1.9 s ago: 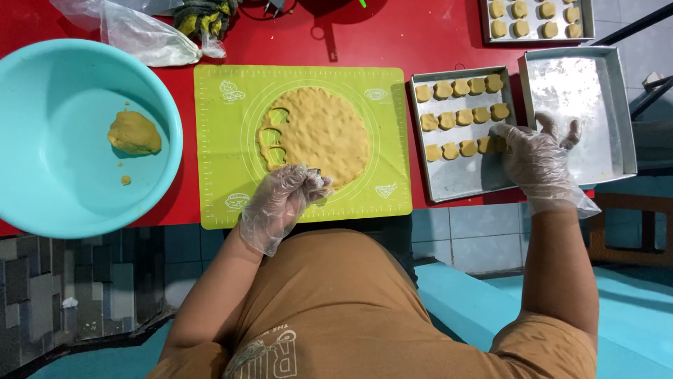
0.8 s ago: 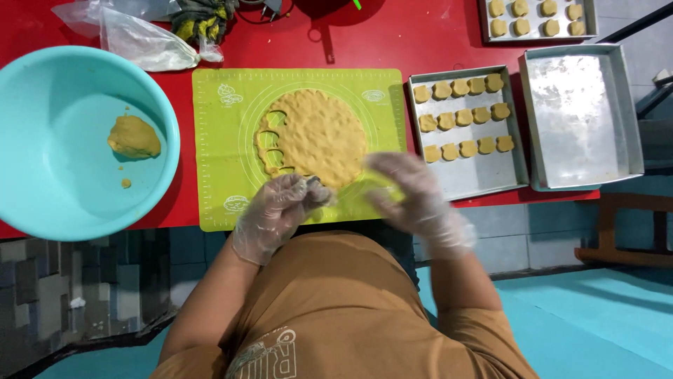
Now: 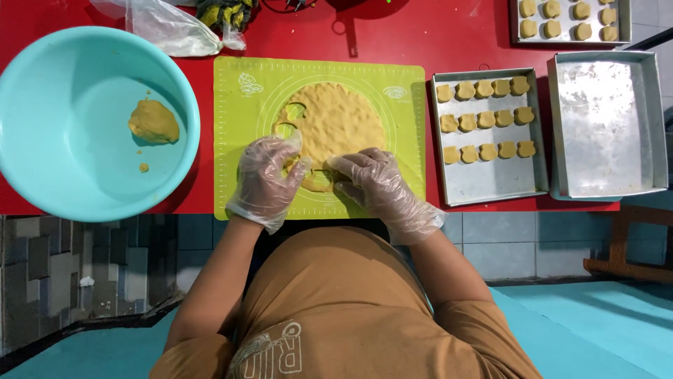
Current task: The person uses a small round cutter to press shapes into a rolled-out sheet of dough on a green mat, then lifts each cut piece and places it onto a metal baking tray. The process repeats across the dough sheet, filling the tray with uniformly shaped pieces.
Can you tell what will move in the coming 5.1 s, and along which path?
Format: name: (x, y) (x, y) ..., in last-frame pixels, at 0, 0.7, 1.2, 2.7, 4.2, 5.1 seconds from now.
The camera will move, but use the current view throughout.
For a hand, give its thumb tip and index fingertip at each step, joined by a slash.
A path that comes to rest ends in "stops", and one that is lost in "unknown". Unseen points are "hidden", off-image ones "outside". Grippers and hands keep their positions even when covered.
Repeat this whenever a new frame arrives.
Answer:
left hand: (307, 160)/(295, 152) (310, 160)/(297, 149) (310, 162)/(299, 149) (308, 163)/(299, 152) (330, 188)/(329, 159) (330, 188)/(329, 160)
right hand: (334, 184)/(329, 161) (342, 185)/(337, 159) (344, 186)/(338, 165) (341, 183)/(340, 170) (334, 184)/(346, 177) (332, 187)/(343, 171)

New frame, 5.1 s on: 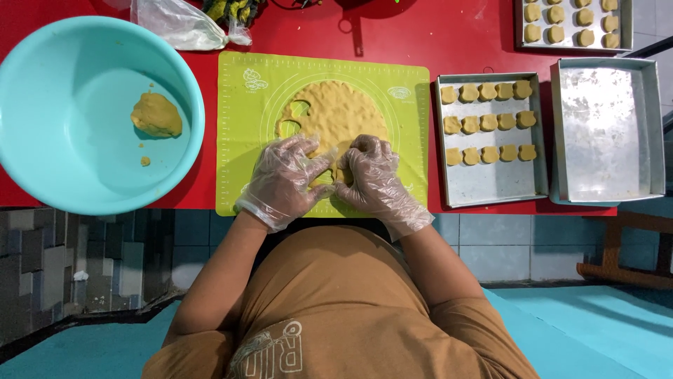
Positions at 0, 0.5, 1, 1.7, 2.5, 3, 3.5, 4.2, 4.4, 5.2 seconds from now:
small metal cookie cutter: (345, 174) (344, 174) (345, 175) (346, 176) (359, 172) (343, 182) (343, 190) stops
cut yellow dough piece: hidden hidden hidden hidden (359, 174) (343, 182) (343, 190) stops
left hand: (333, 187)/(333, 158) (335, 187)/(333, 157) (334, 187)/(331, 157) (334, 188)/(331, 160) (326, 173)/(319, 156) (331, 176)/(335, 175) (332, 176)/(328, 177) (332, 178)/(334, 178) (333, 180)/(336, 178) (342, 174)/(335, 183)
right hand: (334, 185)/(345, 170) (335, 185)/(348, 177) (338, 184)/(347, 171) (341, 188)/(341, 168) (352, 181)/(362, 170) (336, 197)/(352, 172) (333, 202)/(343, 173) stops

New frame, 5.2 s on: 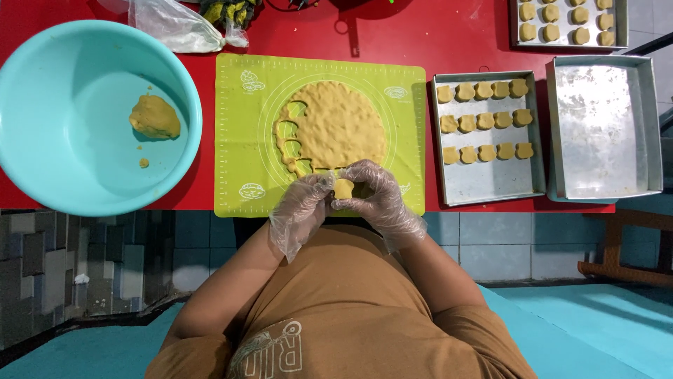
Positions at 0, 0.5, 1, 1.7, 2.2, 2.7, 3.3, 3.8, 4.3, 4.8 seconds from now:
cut yellow dough piece: (343, 188) (342, 188) (341, 189) (345, 186) (434, 177) (457, 181) (454, 186) stops
left hand: (339, 174)/(333, 183) (339, 172)/(333, 179) (332, 174)/(333, 178) (335, 172)/(333, 177) (334, 176)/(334, 182) (334, 177)/(333, 183) (335, 177)/(334, 183) (336, 179)/(334, 186) (348, 188)/(349, 189) (352, 192)/(349, 192)
right hand: (330, 202)/(340, 173) (326, 200)/(337, 172) (329, 203)/(337, 173) (342, 191)/(345, 174) (438, 174)/(441, 149) (465, 177)/(468, 177) (464, 191)/(464, 185) (474, 174)/(478, 166) (350, 208)/(354, 186) (347, 208)/(349, 181)

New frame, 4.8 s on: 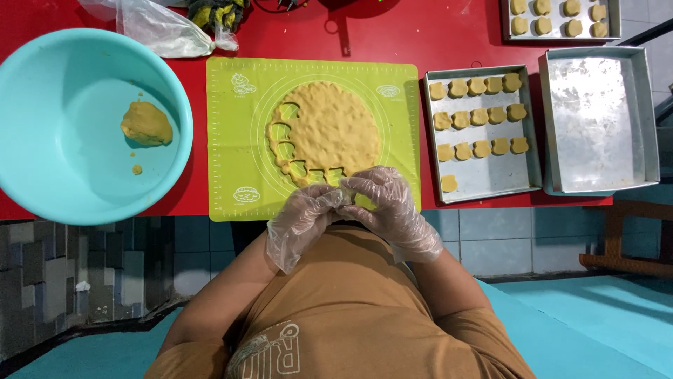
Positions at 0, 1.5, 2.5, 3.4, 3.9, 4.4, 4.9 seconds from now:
small metal cookie cutter: (345, 199) (352, 169) (352, 169) (353, 170) (354, 169) (355, 174) (346, 182)
left hand: (346, 193)/(343, 193) (304, 172)/(295, 165) (312, 181)/(304, 174) (358, 186)/(345, 151) (355, 185)/(345, 148) (358, 189)/(346, 148) (344, 167)/(343, 170)
right hand: (341, 209)/(342, 182) (355, 179)/(349, 157) (354, 184)/(350, 157) (356, 172)/(353, 164) (359, 169)/(354, 167) (357, 175)/(358, 171) (354, 177)/(358, 174)

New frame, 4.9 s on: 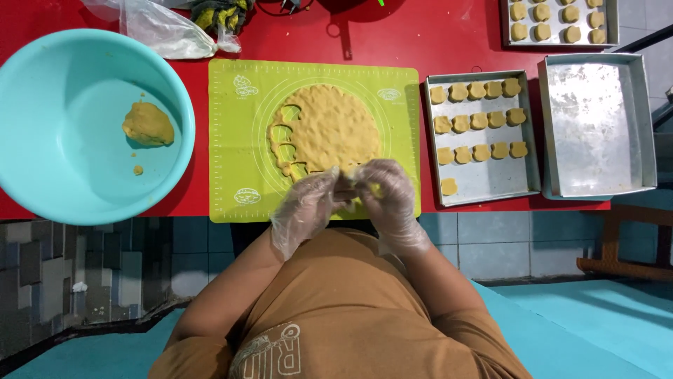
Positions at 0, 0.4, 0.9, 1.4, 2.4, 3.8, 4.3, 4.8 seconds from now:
cut yellow dough piece: (348, 184) (346, 182) (347, 188) (345, 187) (343, 189) (383, 193) (478, 182) (473, 183)
right hand: (355, 180)/(360, 176) (339, 194)/(350, 162) (329, 203)/(346, 175) (338, 201)/(346, 173) (331, 201)/(341, 178) (371, 206)/(379, 180) (475, 191)/(478, 171) (480, 191)/(489, 168)

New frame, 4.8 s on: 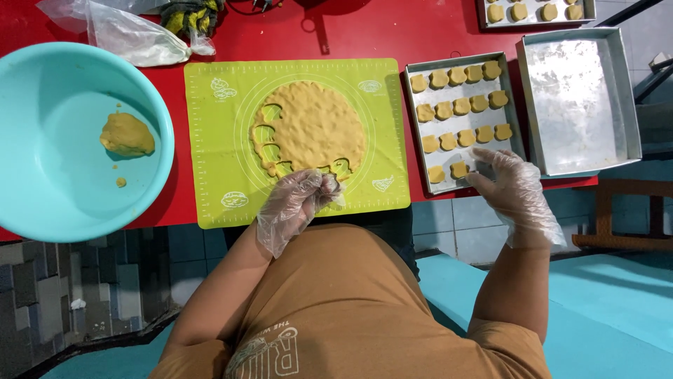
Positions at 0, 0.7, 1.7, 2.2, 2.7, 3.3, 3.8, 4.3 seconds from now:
small metal cookie cutter: (330, 185) (329, 185) (343, 194) (360, 154) (349, 150) stops
left hand: (323, 174)/(320, 180) (322, 175)/(319, 179) (342, 188)/(342, 189) (312, 166)/(312, 163) (279, 146)/(279, 144) (284, 148)/(280, 147) stops
right hand: (466, 177)/(473, 153) (458, 180)/(461, 167) (351, 217)/(351, 185) (357, 162)/(354, 142) (351, 162)/(344, 143) (362, 151)/(354, 136) (353, 152)/(351, 137) (347, 160)/(345, 144)

